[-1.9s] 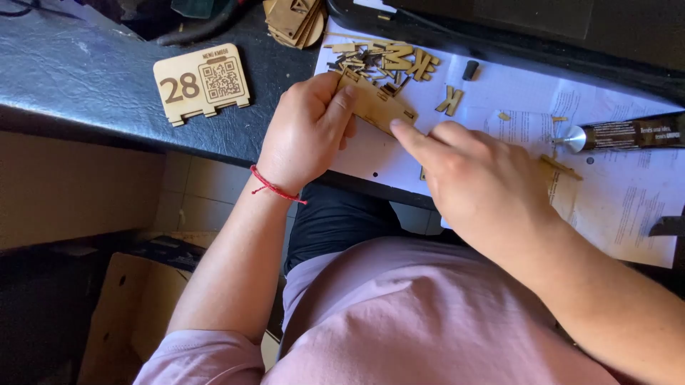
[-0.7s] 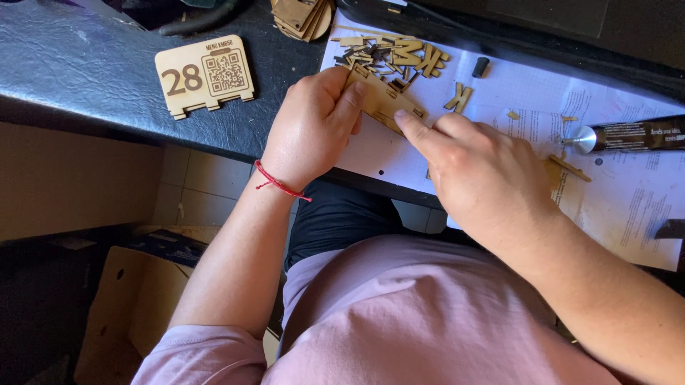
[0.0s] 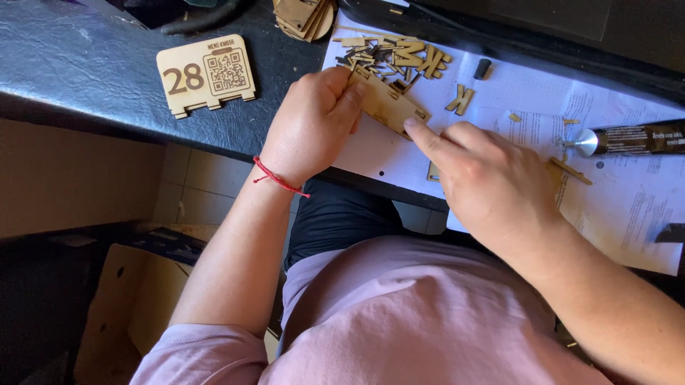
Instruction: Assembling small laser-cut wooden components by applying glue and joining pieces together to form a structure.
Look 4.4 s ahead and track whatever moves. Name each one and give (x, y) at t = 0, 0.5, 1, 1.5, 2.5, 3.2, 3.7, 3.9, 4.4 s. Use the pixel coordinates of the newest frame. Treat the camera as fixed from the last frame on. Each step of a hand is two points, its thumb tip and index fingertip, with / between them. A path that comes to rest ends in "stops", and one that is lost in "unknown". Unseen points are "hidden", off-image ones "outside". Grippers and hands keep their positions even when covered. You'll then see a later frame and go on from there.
left hand: (357, 87)/(345, 119) (359, 86)/(345, 118) (361, 86)/(344, 117) (361, 86)/(344, 117) (361, 85)/(335, 111) stops

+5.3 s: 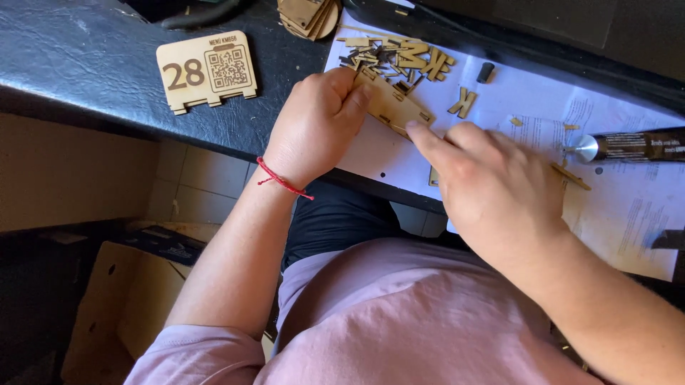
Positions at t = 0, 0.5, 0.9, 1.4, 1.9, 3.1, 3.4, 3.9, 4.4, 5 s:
slotted rectangular wooden panel: (392, 104) (390, 104) (391, 104) (392, 106) (392, 105) (369, 116) (370, 87) (365, 94) (368, 113) (367, 118)
yellow utility knife: hidden hidden hidden hidden hidden (473, 119) (466, 112) (455, 103) (445, 95) (436, 110)
left hand: (365, 88)/(338, 112) (364, 89)/(336, 114) (364, 88)/(337, 114) (366, 89)/(338, 113) (364, 89)/(339, 113) (367, 130)/(364, 99) (350, 71)/(355, 75) (342, 75)/(345, 84) (353, 88)/(358, 94) (360, 95)/(362, 98)
right hand: (454, 166)/(416, 128) (450, 168)/(417, 129) (449, 164)/(412, 124) (461, 137)/(427, 104) (461, 137)/(423, 101) (485, 135)/(468, 98) (476, 159)/(436, 144) (450, 118)/(429, 103) (470, 86)/(446, 88) (484, 112)/(447, 104)

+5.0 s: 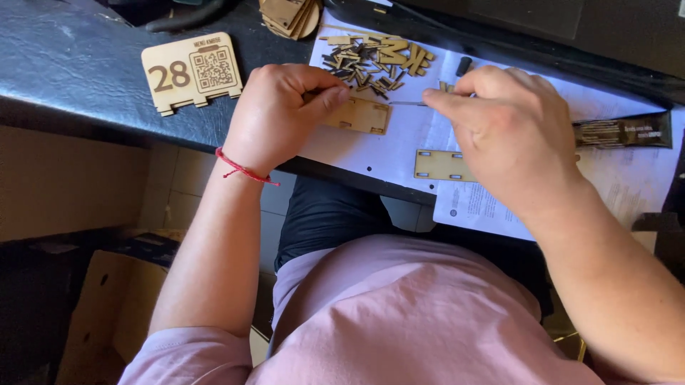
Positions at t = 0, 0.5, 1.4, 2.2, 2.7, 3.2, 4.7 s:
slotted rectangular wooden panel: (351, 113) (350, 112) (350, 113) (350, 114) (349, 111) (334, 81) (576, 162)
yellow utility knife: (417, 104) (405, 106) (409, 123) (440, 131) hidden hidden (500, 121)
left hand: (342, 91)/(345, 95) (343, 89)/(346, 95) (341, 88)/(338, 99) (340, 87)/(326, 110) (334, 84)/(335, 88) (297, 59)/(313, 63) (455, 186)/(464, 175)
right hand: (463, 104)/(427, 98) (446, 112)/(413, 100) (450, 128)/(412, 118) (444, 142)/(407, 129) (465, 130)/(421, 122) (441, 101)/(414, 95) (525, 172)/(525, 143)

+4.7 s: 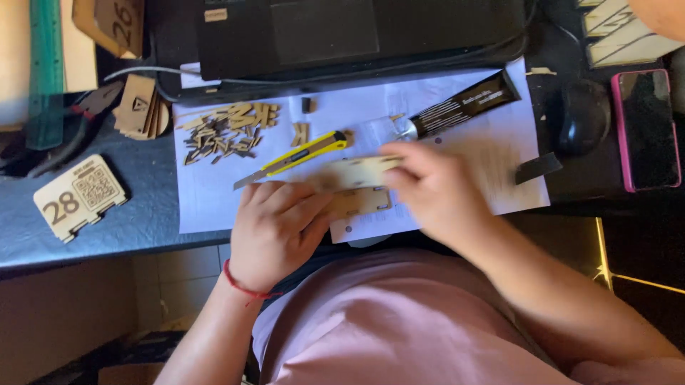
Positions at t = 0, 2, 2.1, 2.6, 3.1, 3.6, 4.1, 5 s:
slotted rectangular wooden panel: (359, 173) (332, 180) stops
black glue tube: (460, 107) (515, 47) (468, 89) (444, 120) stops
thin wooden stick: (415, 158) (415, 158) (415, 158) (413, 157) (412, 150) (409, 131) (397, 133) (397, 138)
left hand: (328, 211)/(331, 199) (301, 186)/(296, 173) (300, 185)/(297, 174) (302, 184)/(297, 177) (339, 194)/(340, 177) (346, 189)/(346, 170) stops
right hand: (386, 176)/(379, 151) (519, 72)/(509, 25) (487, 103)/(483, 61) (432, 163)/(429, 133) (430, 152)/(428, 151) (422, 137)/(419, 134) (433, 133)/(406, 130) (433, 134)/(408, 135)

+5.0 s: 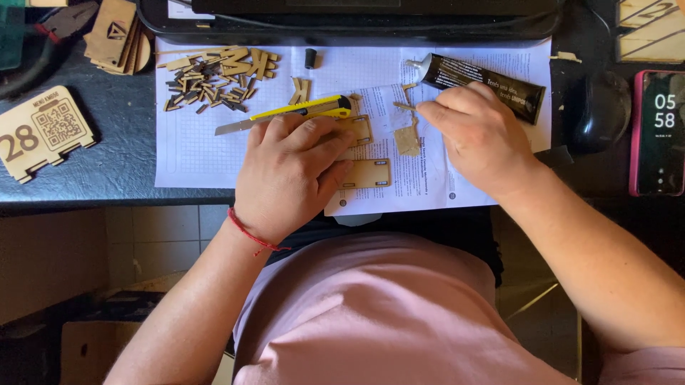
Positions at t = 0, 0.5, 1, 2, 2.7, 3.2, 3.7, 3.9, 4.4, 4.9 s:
slotted rectangular wooden panel: (364, 173) (364, 173) (364, 173) (364, 173) (341, 186) (323, 198) (348, 190) (361, 185) (370, 187) (376, 190)
thin wooden stick: (410, 108) (409, 111) (415, 116) (463, 103) (479, 115) (490, 109) (501, 102) (506, 99) (408, 178) (411, 176)
left hand: (348, 159)/(353, 138) (348, 160)/(354, 136) (349, 162)/(354, 136) (325, 166)/(330, 146) (322, 206)/(302, 182) (309, 223)/(285, 191) (326, 222)/(303, 190) (339, 215)/(317, 194) (350, 215)/(331, 205) (354, 224)/(353, 184)
right hand: (448, 110)/(421, 108) (453, 113)/(421, 109) (444, 119)/(419, 110) (474, 115)/(463, 114) (493, 138)/(490, 134) outside outside (532, 121)/(530, 124) (433, 191)/(426, 175) (443, 183)/(431, 178)

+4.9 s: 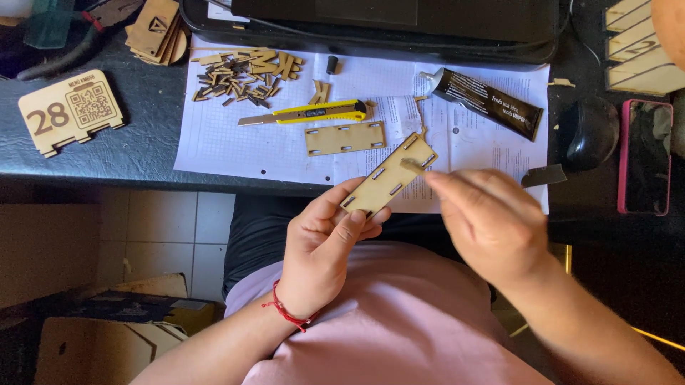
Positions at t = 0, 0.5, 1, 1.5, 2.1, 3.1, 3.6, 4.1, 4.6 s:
slotted rectangular wooden panel: (389, 175) (390, 178) (388, 178) (388, 183) (387, 184) (397, 206) (397, 210) (400, 216) (397, 218)
thin wooden stick: (418, 169) (413, 174) (398, 181) (417, 157) (418, 179) (443, 190) (461, 216) (457, 197) (459, 232)
left hand: (361, 215)/(362, 180) (361, 217)/(362, 182) (360, 218)/(362, 183) (362, 219)/(362, 185) (359, 219)/(360, 188) (355, 221)/(367, 196) (355, 223)/(367, 200) (357, 223)/(371, 204) (355, 227)/(367, 206)
right hand: (446, 180)/(436, 173) (436, 184)/(428, 177) (426, 190)/(416, 184) (437, 165)/(430, 165) (435, 192)/(430, 188) (481, 190)/(460, 194) (496, 211)/(484, 212) (482, 212)/(481, 204) (504, 224)/(482, 224)

